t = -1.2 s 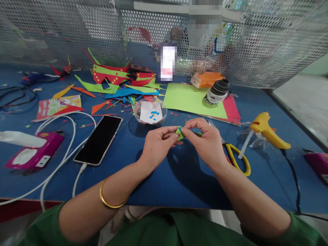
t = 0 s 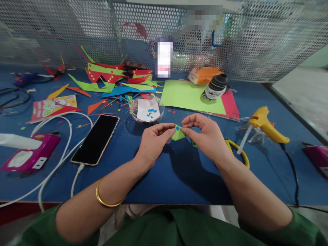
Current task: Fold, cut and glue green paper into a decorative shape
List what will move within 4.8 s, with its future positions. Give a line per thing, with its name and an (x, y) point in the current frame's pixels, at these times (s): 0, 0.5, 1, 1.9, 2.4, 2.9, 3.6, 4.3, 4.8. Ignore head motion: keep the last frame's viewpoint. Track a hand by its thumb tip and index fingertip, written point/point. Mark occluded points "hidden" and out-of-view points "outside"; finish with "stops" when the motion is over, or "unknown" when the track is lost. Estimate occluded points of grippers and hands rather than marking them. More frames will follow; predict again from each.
green paper cutout with blue dots: (179, 134) (177, 138) (181, 138) (177, 130) (174, 128) (178, 130) (187, 130) (186, 126) (186, 126)
yellow hot glue gun: (265, 123) (265, 123) (265, 123) (265, 123) (265, 123) (265, 123) (265, 123) (261, 119) (243, 142)
left hand: (179, 129)/(178, 127) (177, 131)/(175, 128) (183, 132)/(181, 129) (176, 130)/(169, 122) (172, 127)/(166, 121) (173, 128)/(167, 122) (179, 129)/(176, 131) stops
right hand: (182, 128)/(183, 125) (180, 131)/(179, 128) (184, 128)/(183, 126) (184, 126)/(182, 120) (177, 135)/(169, 123) (187, 125)/(183, 118) (233, 109)/(232, 99) (253, 126)/(265, 128) (219, 145)/(214, 140)

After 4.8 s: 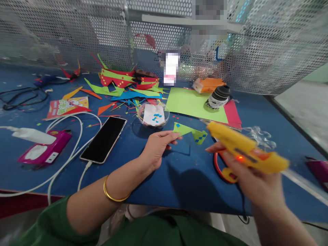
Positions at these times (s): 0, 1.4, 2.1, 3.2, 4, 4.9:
yellow hot glue gun: (243, 149) (198, 149) (197, 148) stops
right hand: (221, 151)/(217, 146) (190, 155)/(198, 159) (189, 155)/(200, 161) (190, 154)/(202, 162) stops

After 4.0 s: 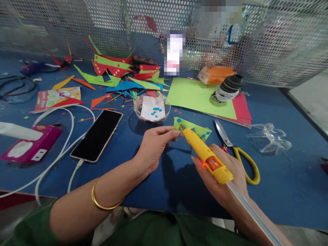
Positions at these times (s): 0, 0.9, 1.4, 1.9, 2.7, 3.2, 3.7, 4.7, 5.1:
green paper cutout with blue dots: (192, 127) (192, 127) (185, 125) (191, 128) (192, 129) (192, 133) (190, 136) stops
yellow hot glue gun: (207, 154) (208, 155) (225, 159) hidden (304, 133) (286, 136) stops
left hand: (182, 131)/(182, 132) (182, 131)/(181, 132) (182, 130)/(182, 132) (182, 130)/(180, 132) (183, 130)/(180, 132) (182, 134)/(183, 137) (184, 137)/(183, 140) (185, 139)/(184, 142) (183, 137)/(182, 138)
right hand: (194, 155)/(210, 167) (194, 155)/(210, 167) (202, 158)/(208, 164) (244, 146)/(234, 153) (265, 138)/(279, 140) unknown

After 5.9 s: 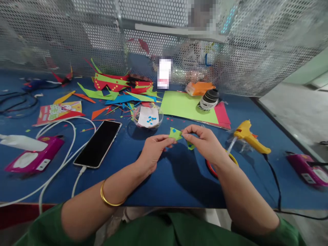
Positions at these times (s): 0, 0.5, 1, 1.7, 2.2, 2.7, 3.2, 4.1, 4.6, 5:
right hand: (183, 134)/(183, 137) (187, 133)/(186, 137) (182, 136)/(181, 139) (184, 135)/(183, 136) (184, 136)/(184, 139) (184, 136)/(184, 139) (182, 137)/(182, 140) (183, 138)/(183, 140) (181, 138)/(180, 138) (180, 140)/(177, 139)

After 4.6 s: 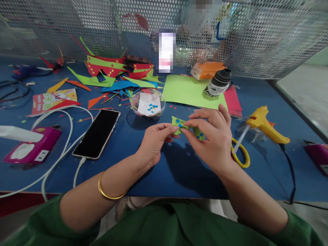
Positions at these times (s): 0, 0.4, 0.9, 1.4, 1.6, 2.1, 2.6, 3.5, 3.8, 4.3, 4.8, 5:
right hand: (185, 127)/(185, 126) (184, 129)/(181, 128) (185, 127)/(182, 129) (185, 127)/(182, 130) (185, 127)/(182, 130) (186, 126)/(182, 130) (185, 125)/(183, 129) (192, 123)/(190, 117) (190, 126)/(188, 119) (190, 125)/(189, 119) stops

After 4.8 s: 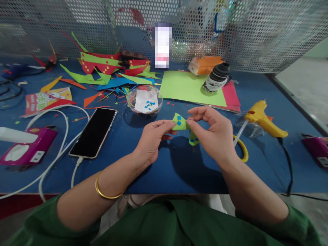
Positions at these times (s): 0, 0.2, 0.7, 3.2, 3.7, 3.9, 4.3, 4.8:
green paper cutout with blue dots: (183, 124) (182, 124) (184, 122) (183, 110) stops
yellow hot glue gun: (262, 117) (262, 117) (262, 117) hidden (204, 137) stops
small blue paper dot: (179, 123) (179, 123) (180, 122) (172, 112) stops
left hand: (180, 122)/(177, 125) (183, 125)/(178, 127) (183, 126)/(180, 127) (172, 118)/(173, 121) (175, 119)/(173, 120) stops

